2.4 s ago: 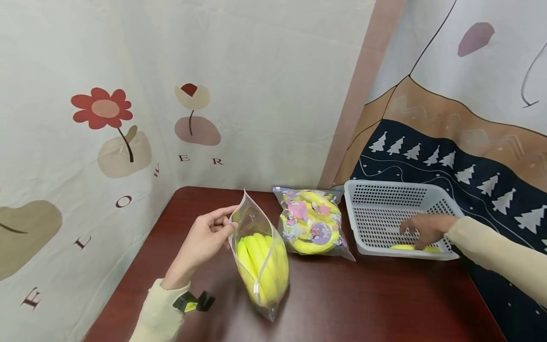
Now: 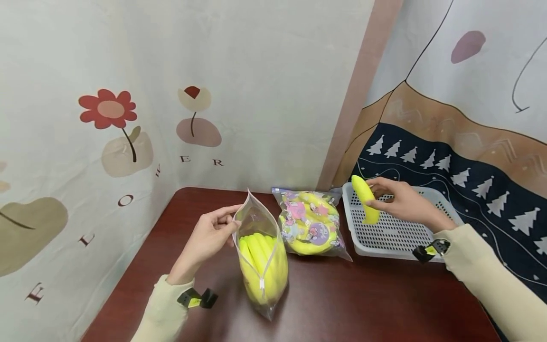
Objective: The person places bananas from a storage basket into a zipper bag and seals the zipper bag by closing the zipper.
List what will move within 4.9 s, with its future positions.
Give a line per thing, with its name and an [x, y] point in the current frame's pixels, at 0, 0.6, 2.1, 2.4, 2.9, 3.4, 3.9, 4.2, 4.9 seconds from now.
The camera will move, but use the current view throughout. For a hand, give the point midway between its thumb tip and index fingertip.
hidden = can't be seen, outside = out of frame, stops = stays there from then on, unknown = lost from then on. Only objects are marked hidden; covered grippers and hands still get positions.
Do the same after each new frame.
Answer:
clear zipper bag of bananas: [262, 256] [263, 256] [264, 254] [264, 254] [264, 259] [255, 241] [250, 221] [264, 245] [288, 255]
yellow banana: [368, 199] [321, 186] [273, 236] [273, 236] hidden hidden hidden hidden hidden
left hand: [234, 216] [239, 215] [240, 216] [238, 215] [251, 255] [224, 284] [196, 234] [204, 223] [239, 225]
right hand: [358, 194] [313, 181] [258, 202] [255, 194] [245, 207] [250, 194] [275, 180] [294, 198] [326, 226]

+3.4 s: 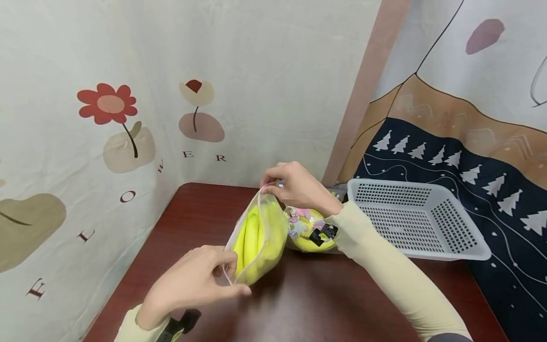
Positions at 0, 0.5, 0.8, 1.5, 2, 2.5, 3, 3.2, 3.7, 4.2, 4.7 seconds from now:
clear zipper bag of bananas: [259, 240] [254, 220] [269, 245] [292, 255] [304, 256] [305, 257] stops
left hand: [228, 285] [199, 234] [207, 222] [242, 223] [249, 223] [248, 227] [247, 227] [248, 226] [247, 228] [245, 229] [260, 231]
right hand: [254, 192] [280, 178] [299, 197] [331, 225] [343, 226] [331, 225] [272, 223] [258, 226] [253, 227] [267, 228] [267, 229]

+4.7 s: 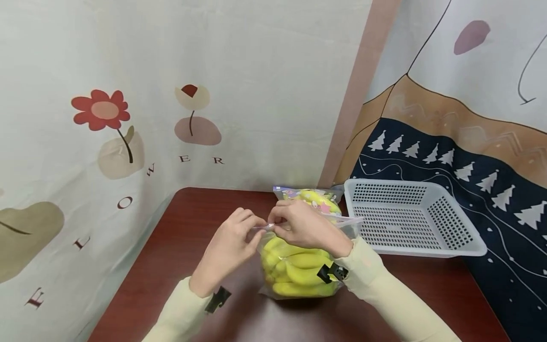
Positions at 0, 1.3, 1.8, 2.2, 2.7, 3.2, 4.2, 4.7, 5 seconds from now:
clear zipper bag of bananas: [302, 259] [299, 261] [295, 262] [294, 262] [294, 262] [293, 261] [292, 265] stops
left hand: [257, 230] [249, 228] [243, 228] [241, 228] [240, 229] [240, 229] [239, 234] [251, 255] [254, 270]
right hand: [264, 228] [292, 230] [303, 229] [313, 228] [322, 228] [335, 228] [323, 260] [313, 271] [306, 272]

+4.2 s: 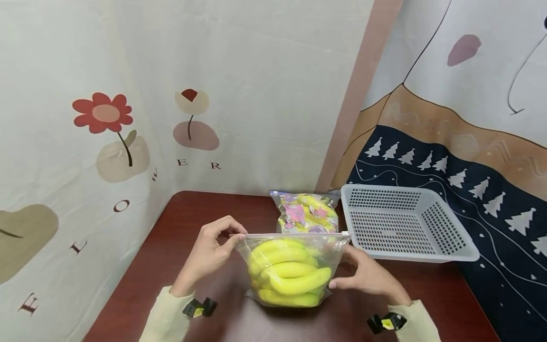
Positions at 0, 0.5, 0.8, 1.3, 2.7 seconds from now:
clear zipper bag of bananas: [290, 269] [289, 269] [287, 270] [258, 257] [231, 228]
left hand: [239, 237] [249, 259] [252, 274] [226, 260] [202, 226]
right hand: [320, 264] [310, 275] [303, 276] [278, 266] [245, 228]

